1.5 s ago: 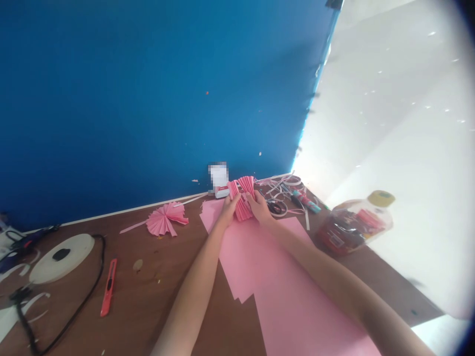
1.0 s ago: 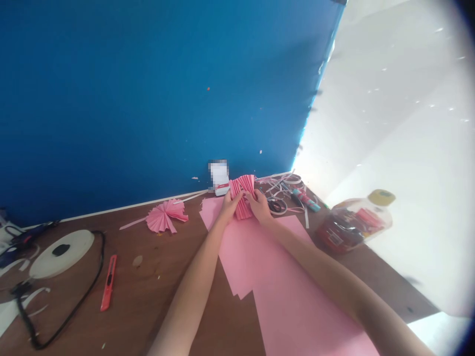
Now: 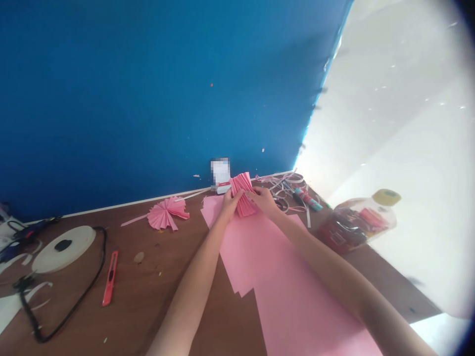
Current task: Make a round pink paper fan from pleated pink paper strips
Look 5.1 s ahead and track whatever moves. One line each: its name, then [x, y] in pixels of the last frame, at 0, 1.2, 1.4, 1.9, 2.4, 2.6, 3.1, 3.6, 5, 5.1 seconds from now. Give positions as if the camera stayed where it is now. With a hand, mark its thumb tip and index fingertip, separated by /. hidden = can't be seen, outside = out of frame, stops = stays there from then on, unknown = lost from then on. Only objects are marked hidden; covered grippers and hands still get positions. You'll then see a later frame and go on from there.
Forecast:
pleated pink paper strips: [243, 193] [243, 195] [243, 195] [243, 196] [243, 198] [243, 199] [237, 193] [235, 197] [238, 202] [238, 201]
left hand: [243, 191]/[240, 183] [241, 190]/[241, 185] [241, 190]/[241, 184] [242, 191]/[242, 185] [242, 189]/[246, 187] [243, 189]/[252, 191] [238, 187]/[242, 182] [231, 181]/[234, 186] [227, 189]/[227, 200] [227, 188]/[227, 199]
right hand: [247, 191]/[247, 195] [244, 194]/[243, 196] [244, 195]/[244, 199] [244, 198]/[244, 201] [242, 199]/[242, 203] [243, 199]/[239, 202] [240, 211]/[237, 201] [244, 209]/[237, 204] [241, 212]/[242, 209] [241, 211]/[242, 208]

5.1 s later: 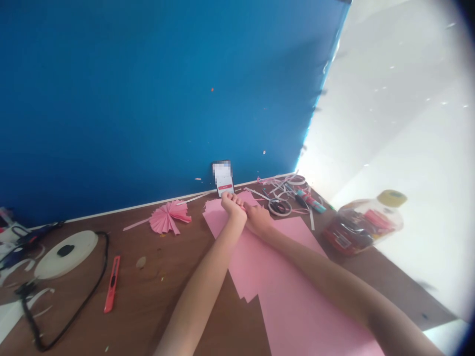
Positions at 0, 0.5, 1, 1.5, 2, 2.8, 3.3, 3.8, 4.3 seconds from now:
pleated pink paper strips: [240, 204] [241, 204] [241, 204] [241, 202] [236, 204] [237, 192] [233, 203] [233, 201] [244, 192]
left hand: [229, 191]/[229, 202] [229, 188]/[230, 201] [227, 188]/[229, 202] [237, 185]/[234, 195] [225, 179]/[228, 187] [242, 191]/[244, 193] [222, 188]/[227, 187] [223, 189]/[224, 189] [245, 190]/[247, 189]
right hand: [243, 214]/[245, 211] [243, 214]/[245, 212] [243, 214]/[245, 212] [245, 210]/[246, 205] [241, 206]/[243, 214] [246, 201]/[242, 199] [241, 207]/[239, 210] [240, 209]/[242, 215] [252, 196]/[249, 205]

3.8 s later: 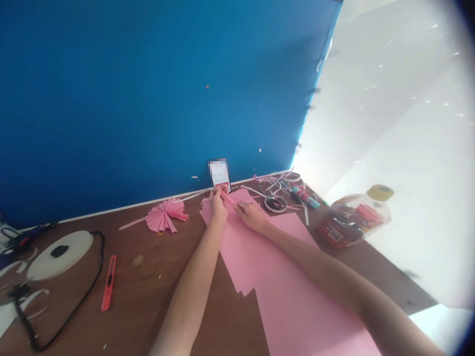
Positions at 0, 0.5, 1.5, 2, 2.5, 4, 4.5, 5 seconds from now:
pleated pink paper strips: [229, 199] [240, 189] [239, 191] [235, 191] [239, 191] [241, 189] stops
left hand: [220, 186]/[220, 187] [241, 188]/[243, 186] unknown
right hand: [236, 207]/[238, 213] [248, 193]/[245, 202] [246, 199]/[240, 199] [267, 191]/[263, 186] [269, 180]/[265, 180] unknown

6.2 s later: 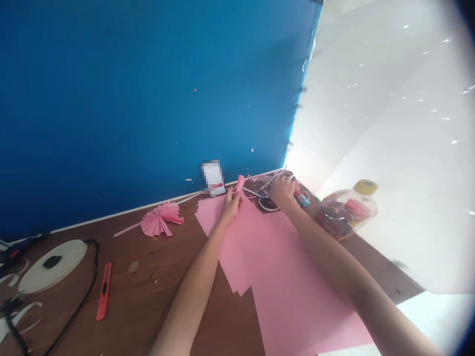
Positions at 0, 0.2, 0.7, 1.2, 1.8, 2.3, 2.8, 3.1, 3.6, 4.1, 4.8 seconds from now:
left hand: [240, 191]/[240, 191] [240, 191]/[240, 192] [240, 192]/[240, 191] [241, 192]/[240, 190] [245, 195]/[243, 189] [244, 196]/[242, 198] [242, 199]/[239, 203] [242, 201]/[239, 206] [244, 195]/[244, 195] stops
right hand: [273, 186]/[278, 183] [275, 188]/[279, 183] [275, 187]/[277, 185] [265, 178]/[260, 175] [243, 194]/[235, 192] [243, 188]/[238, 186] [234, 193]/[229, 194] [232, 195]/[228, 197] [248, 186]/[244, 177] [263, 205]/[257, 202] [246, 221]/[250, 225]

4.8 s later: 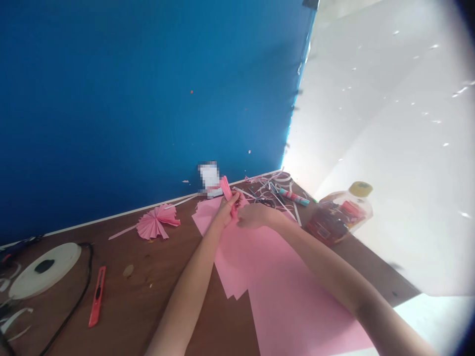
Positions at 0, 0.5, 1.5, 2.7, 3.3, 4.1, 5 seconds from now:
pleated pink paper strips: [229, 195] [228, 196] [229, 195] [227, 196] [227, 195] [221, 196] [210, 188]
red and turquoise glue stick: [294, 197] [294, 197] [294, 197] [294, 197] [294, 197] [294, 197] [276, 179]
left hand: [239, 194]/[240, 195] [238, 194]/[240, 194] [239, 194]/[239, 194] [237, 194]/[238, 193] [237, 193]/[237, 193] [230, 191]/[232, 191] [220, 185]/[221, 188]
right hand: [243, 224]/[247, 228] [270, 189]/[269, 185] [273, 190]/[270, 186] [280, 184]/[277, 181] [267, 190]/[265, 184] [274, 193]/[271, 187] [281, 185]/[284, 180]

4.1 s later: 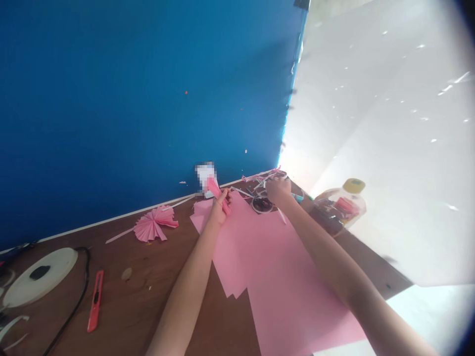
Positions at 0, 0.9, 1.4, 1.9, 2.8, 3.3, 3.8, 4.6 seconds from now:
pleated pink paper strips: [219, 196] [207, 189] hidden hidden [226, 177] [219, 177] [213, 177] [217, 175]
red and turquoise glue stick: [298, 197] [272, 178] [256, 177] [243, 183] [233, 185] [236, 178] [226, 176] [232, 179]
left hand: [228, 191]/[229, 191] [217, 185]/[219, 188] unknown
right hand: [271, 191]/[268, 186] [277, 183]/[281, 178] [260, 178]/[263, 177] [246, 185]/[251, 180] [248, 165]/[241, 168] [243, 180]/[244, 175] [231, 203]/[228, 205] [263, 202]/[258, 196]

